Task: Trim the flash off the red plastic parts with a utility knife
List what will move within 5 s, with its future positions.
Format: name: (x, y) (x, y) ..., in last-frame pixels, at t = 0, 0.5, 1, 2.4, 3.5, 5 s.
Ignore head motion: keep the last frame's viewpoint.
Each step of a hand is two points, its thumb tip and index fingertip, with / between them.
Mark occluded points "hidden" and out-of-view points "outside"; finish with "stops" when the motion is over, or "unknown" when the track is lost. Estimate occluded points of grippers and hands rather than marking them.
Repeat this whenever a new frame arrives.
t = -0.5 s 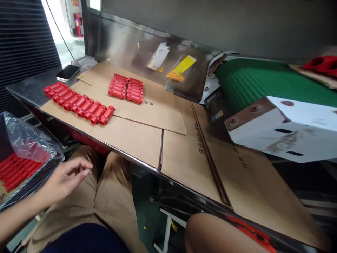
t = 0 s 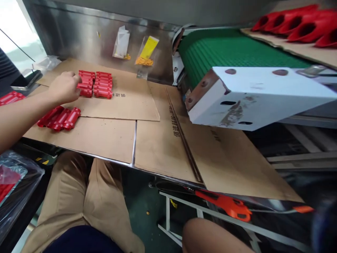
utility knife: hidden (204, 222) (108, 208) (89, 248) outside hidden
red plastic tube part: (75, 90) (75, 84) (72, 208) (60, 209) (46, 211) (54, 213)

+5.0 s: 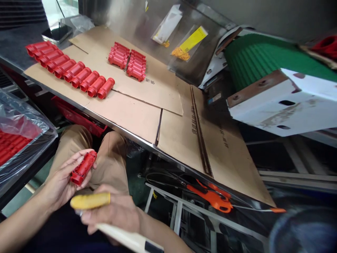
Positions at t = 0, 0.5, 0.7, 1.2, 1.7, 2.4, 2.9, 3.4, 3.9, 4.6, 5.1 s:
utility knife: hidden (122, 209) (123, 209) (127, 211) (127, 213) (131, 207) (121, 206) (117, 210) (129, 169) (125, 207) (127, 207)
red plastic tube part: (83, 168) (77, 166) (78, 167) (77, 168) (78, 168) (80, 164) (85, 171) (84, 170) (86, 182) (75, 169) (76, 171)
left hand: (86, 157)/(92, 152) (78, 167)/(68, 162) (79, 168)/(69, 163) (77, 169)/(66, 162) (79, 167)/(70, 160) (81, 165)/(73, 158) (88, 174)/(84, 170) (88, 174)/(83, 170) (81, 169)/(91, 160) (86, 172)/(82, 162) (86, 172)/(81, 162)

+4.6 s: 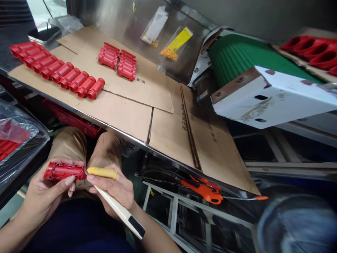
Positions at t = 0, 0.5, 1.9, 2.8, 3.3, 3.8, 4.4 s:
utility knife: (116, 206) (118, 206) (114, 212) (142, 183) (145, 173) (151, 168) (123, 180)
red plastic tube part: (65, 171) (66, 173) (67, 178) (105, 98) (105, 91) stops
red plastic tube part: (107, 63) (107, 63) (107, 63) (107, 63) (112, 59) (102, 105) (90, 169)
left hand: (76, 173)/(73, 164) (76, 174)/(72, 164) (81, 178)/(72, 169) (107, 105)/(100, 90) (124, 44)/(114, 57) unknown
right hand: (92, 186)/(86, 177) (91, 185)/(86, 178) (91, 186)/(86, 178) (117, 167)/(113, 162) (127, 163)/(123, 158) (125, 159)/(123, 156) (104, 168)/(104, 174)

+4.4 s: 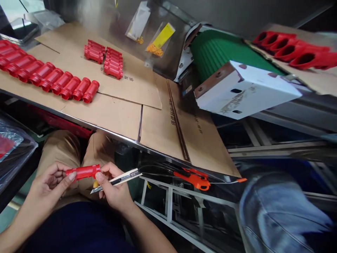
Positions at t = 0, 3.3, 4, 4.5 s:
utility knife: (117, 181) hidden (123, 166) (120, 176)
red plastic tube part: (113, 72) (114, 73) (88, 162) (88, 165)
left hand: (75, 170)/(73, 173) (124, 76)/(123, 70) (87, 165)/(85, 161) (85, 168)/(77, 166)

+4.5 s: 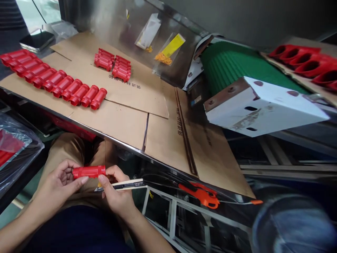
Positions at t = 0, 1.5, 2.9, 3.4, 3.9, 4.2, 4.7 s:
utility knife: (121, 186) (103, 219) (115, 216) (119, 227) (111, 223) (111, 221) (111, 217)
red plastic tube part: (90, 171) (83, 171) (74, 173) (73, 178) (76, 181) (77, 183) (75, 177)
left hand: (86, 175)/(80, 172) (80, 162)/(78, 151) (74, 162)/(80, 154) (78, 165)/(87, 160) unknown
right hand: (98, 174)/(101, 180) (84, 189)/(83, 191) (84, 204)/(79, 199) (78, 224)/(75, 214) (84, 218)/(73, 209) (81, 213)/(75, 208) unknown

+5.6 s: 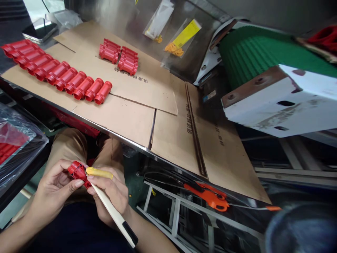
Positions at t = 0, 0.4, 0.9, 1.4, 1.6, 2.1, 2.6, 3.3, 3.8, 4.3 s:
utility knife: (113, 211) (117, 209) (116, 209) (106, 217) (131, 201) (121, 173) (120, 212) (120, 212) (128, 215) (115, 218)
red plastic tube part: (79, 173) (81, 175) (81, 175) (80, 171) (83, 177) (80, 182) (70, 171) (67, 175) (69, 169) (67, 179)
left hand: (84, 177)/(79, 173) (82, 178)/(76, 173) (83, 178)/(78, 174) (85, 175)/(81, 171) (83, 175)/(78, 168) (64, 172)/(90, 164) (82, 171)/(76, 164) (81, 175)/(73, 167) (80, 174)/(72, 169) (82, 180)/(71, 173)
right hand: (90, 189)/(85, 179) (93, 190)/(89, 181) (94, 191)/(89, 180) (89, 189)/(86, 181) (104, 183)/(100, 176) (94, 170)/(98, 178) (96, 191)/(91, 181) (94, 189)/(90, 181) (96, 223)/(86, 214) (93, 191)/(89, 176)

